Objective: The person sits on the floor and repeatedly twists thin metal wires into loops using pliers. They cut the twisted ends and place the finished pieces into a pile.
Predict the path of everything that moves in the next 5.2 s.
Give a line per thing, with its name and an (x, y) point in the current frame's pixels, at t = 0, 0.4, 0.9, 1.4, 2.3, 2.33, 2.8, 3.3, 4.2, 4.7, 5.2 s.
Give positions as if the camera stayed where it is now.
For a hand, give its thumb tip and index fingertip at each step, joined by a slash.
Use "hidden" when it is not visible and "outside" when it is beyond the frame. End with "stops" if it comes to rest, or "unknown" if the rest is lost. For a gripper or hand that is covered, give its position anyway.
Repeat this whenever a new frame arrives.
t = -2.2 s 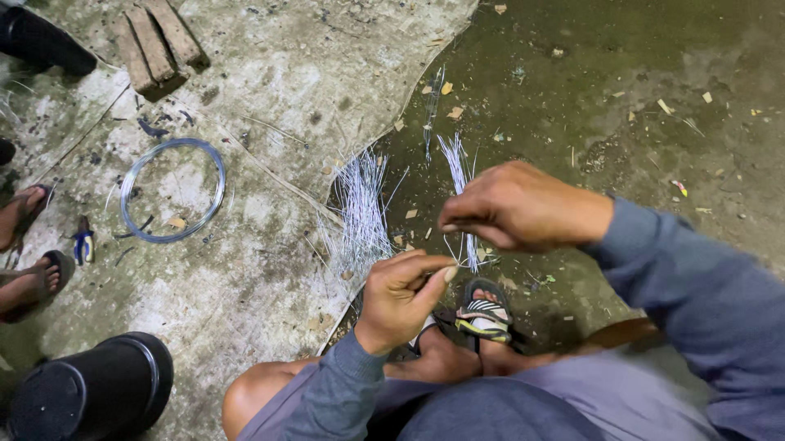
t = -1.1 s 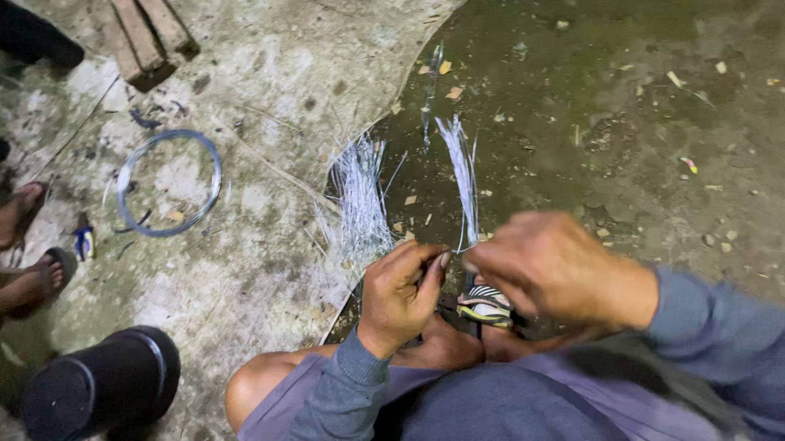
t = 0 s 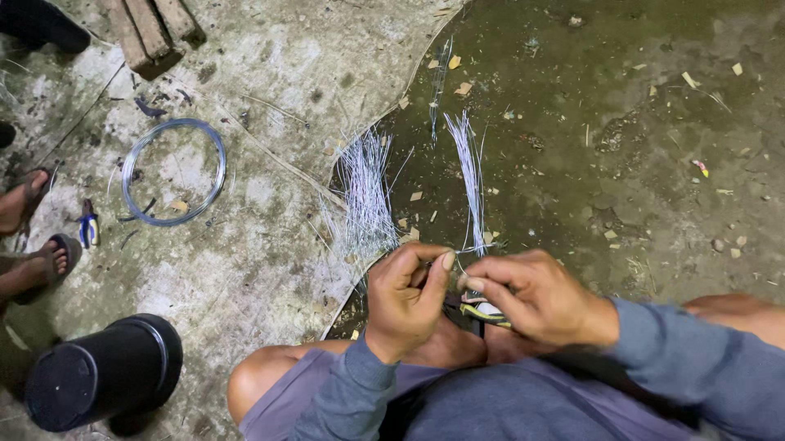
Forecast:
yellow-green handled pliers: (478, 310) (478, 310) (478, 310) (478, 310) (478, 310) (478, 310) (464, 322) (471, 276) (440, 223) (438, 223) (447, 225)
long looped metal wire: (460, 256) (471, 267) (462, 256) (466, 252) (471, 260) (470, 260) (419, 236) (401, 217) (406, 219) (410, 219) (416, 220)
left hand: (448, 258)/(447, 257) (456, 281)/(457, 276) (448, 266)/(447, 257) (448, 270)/(455, 246) (461, 274)/(462, 272) (459, 274)/(461, 273) (416, 255)/(417, 241) (399, 240)/(405, 221) (412, 226)/(420, 218) stops
right hand: (476, 286)/(464, 278) (488, 246)/(479, 247) (478, 284)/(464, 302) (486, 267)/(474, 288) (499, 230)/(488, 239) (498, 228)/(486, 238) (491, 343)/(476, 314) (479, 303)/(494, 300) (493, 250)/(484, 209) (492, 237)/(485, 211) (491, 243)/(486, 225)

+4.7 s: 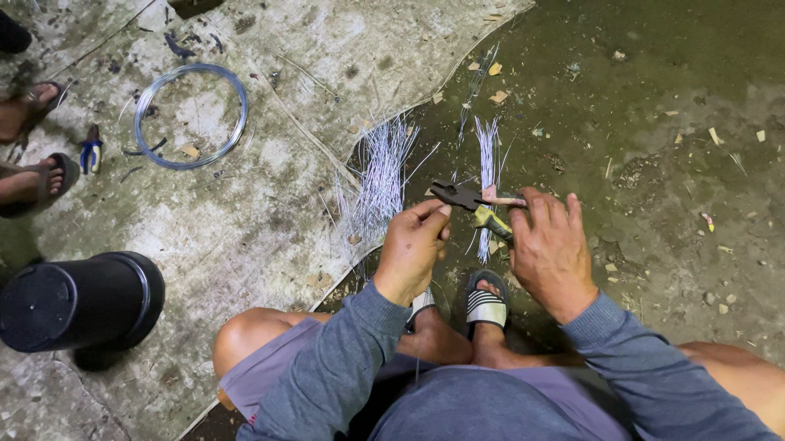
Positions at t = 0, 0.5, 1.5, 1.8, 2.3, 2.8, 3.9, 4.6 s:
yellow-green handled pliers: (482, 209) (486, 215) (533, 199) (556, 209) (511, 257) (508, 288) stops
long looped metal wire: (445, 202) (450, 204) (484, 242) (452, 163) (490, 164) (516, 170) (538, 181) (545, 182)
left hand: (447, 210)/(455, 206) (451, 210)/(458, 203) (459, 242)/(464, 235) (486, 235)/(479, 217) (463, 238)/(467, 236) (456, 258)/(461, 260) (456, 254)/(467, 260) (462, 259)/(455, 242)
right hand: (519, 237)/(519, 210) (514, 244)/(514, 225) (517, 245)/(517, 244) (529, 238)/(518, 241) (493, 284)/(485, 287) (511, 322)/(489, 293) (509, 324)/(502, 299) (505, 313)/(493, 288)

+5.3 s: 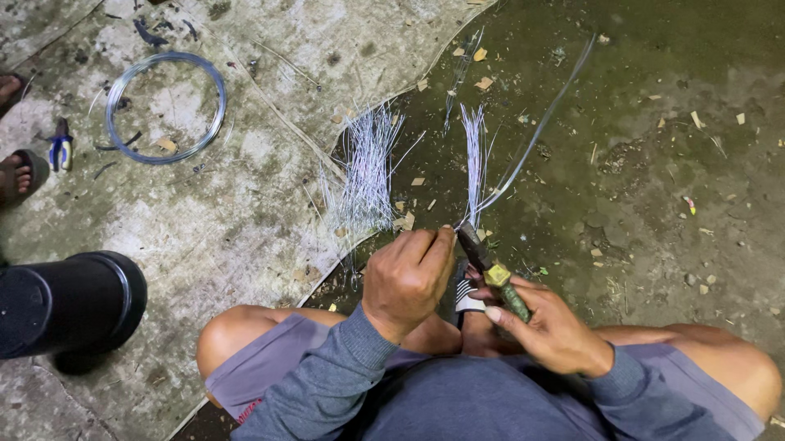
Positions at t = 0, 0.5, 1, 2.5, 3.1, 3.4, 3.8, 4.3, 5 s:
yellow-green handled pliers: (495, 274) (495, 277) (495, 276) (487, 280) (450, 300) (461, 316) stops
long looped metal wire: (521, 165) (518, 171) (510, 177) (507, 160) (451, 164) (466, 205) (492, 218) (482, 222) (498, 238)
left hand: (451, 243)/(446, 228) (449, 242)/(451, 233) (450, 241)/(455, 244) (438, 247)/(448, 252) (435, 249)/(443, 241) (433, 270)/(435, 262) (440, 282)/(441, 276) (438, 288)/(427, 269) (411, 295)/(403, 288)
right hand: (492, 313)/(478, 293) (491, 306)/(477, 274) (490, 312)/(477, 299) (488, 305)/(474, 283) (468, 309)/(465, 295) (458, 283)/(454, 276) (452, 261)/(447, 265) (477, 230)/(472, 237) (494, 236)/(497, 241)

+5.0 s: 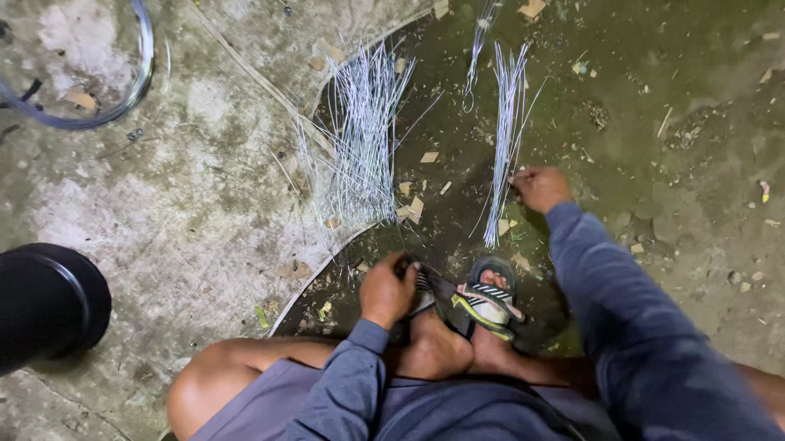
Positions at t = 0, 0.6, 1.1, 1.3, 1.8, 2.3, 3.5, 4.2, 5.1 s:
long looped metal wire: (515, 178) (540, 147) (526, 206) (526, 223) (533, 256) (512, 269) (621, 161) (460, 175) (479, 193)
short straight metal wire: hidden hidden hidden (399, 226) (400, 161) (477, 238) (543, 327) (479, 327) (493, 341)
left hand: (413, 265)/(403, 253) (334, 252)/(325, 252) (407, 242)/(405, 235) (428, 263)/(429, 255) (380, 200)/(389, 175) (462, 229)/(471, 185) (549, 292)/(575, 285) (455, 223)/(485, 203) (479, 236)/(504, 208)
right hand: (512, 176)/(514, 181) (533, 178)/(536, 177) (529, 253)/(527, 246) (539, 263)/(532, 250) (568, 318)/(562, 304) (542, 322)/(536, 309) (607, 177)/(579, 178) (498, 397)/(515, 360) (495, 367)/(506, 346)

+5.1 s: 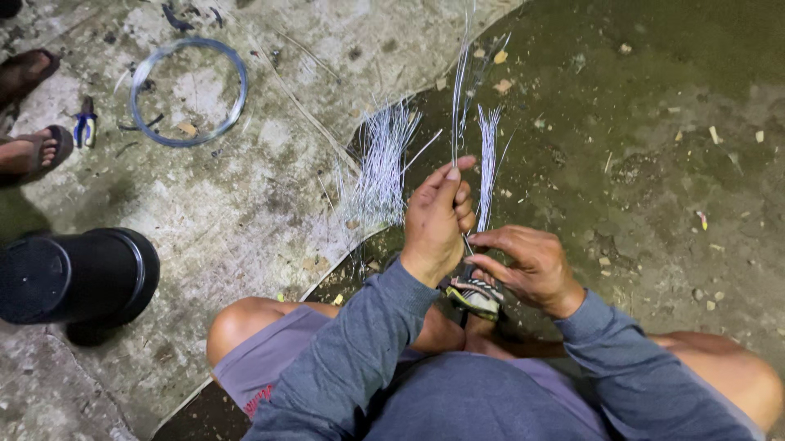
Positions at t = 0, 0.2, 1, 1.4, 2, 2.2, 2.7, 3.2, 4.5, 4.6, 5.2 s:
long looped metal wire: (455, 141) (469, 114) (546, 135) (535, 136) (527, 163) (532, 177) (528, 188) (527, 202) (508, 197) (502, 196) (478, 198)
left hand: (457, 172)/(471, 161) (453, 186)/(469, 178) (445, 244)/(456, 253) (456, 247)/(468, 257) (490, 195)/(492, 187) (482, 210)/(490, 188) (486, 215)/(491, 200) (490, 234)/(498, 244) (477, 219)/(479, 208) (474, 221)/(475, 208) (455, 219)/(457, 208)
right hand: (469, 264)/(474, 239) (497, 231)/(492, 203) (556, 132)/(549, 135) (534, 144)/(531, 148) (500, 186)/(493, 185) (521, 193)/(513, 183) (523, 200)/(513, 189) (522, 219)/(513, 218) (489, 207)/(488, 213) (487, 208)/(484, 213) (508, 194)/(510, 195)

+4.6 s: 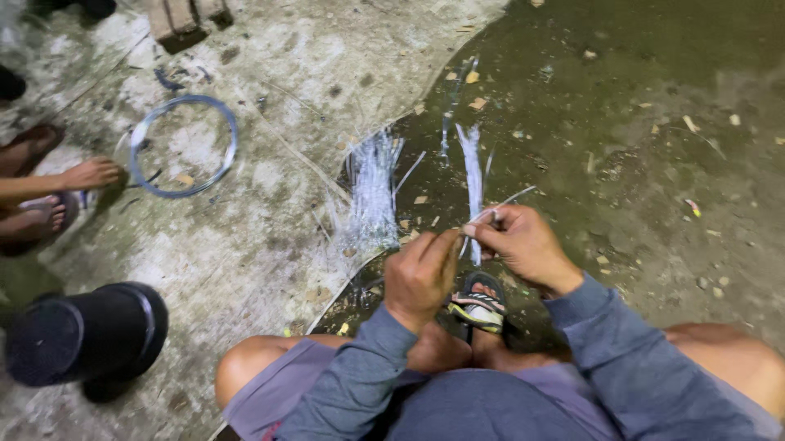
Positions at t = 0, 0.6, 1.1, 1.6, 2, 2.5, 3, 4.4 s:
long looped metal wire: (483, 217) (460, 222) (472, 222) (468, 229) (488, 260) (468, 257) (474, 259) (471, 264)
left hand: (457, 245)/(456, 232) (438, 244)/(438, 233) (448, 242)/(448, 234) (454, 243)/(454, 231) (469, 269)/(471, 259) (460, 267)/(462, 257) (459, 262)/(461, 255) (455, 273)/(457, 265)
right hand: (473, 229)/(471, 234) (490, 214)/(493, 215) (497, 208)/(498, 193) (462, 283)/(466, 276) (495, 234)/(488, 228) (507, 289)/(493, 273) (492, 304)/(483, 291) (490, 280)/(493, 275)

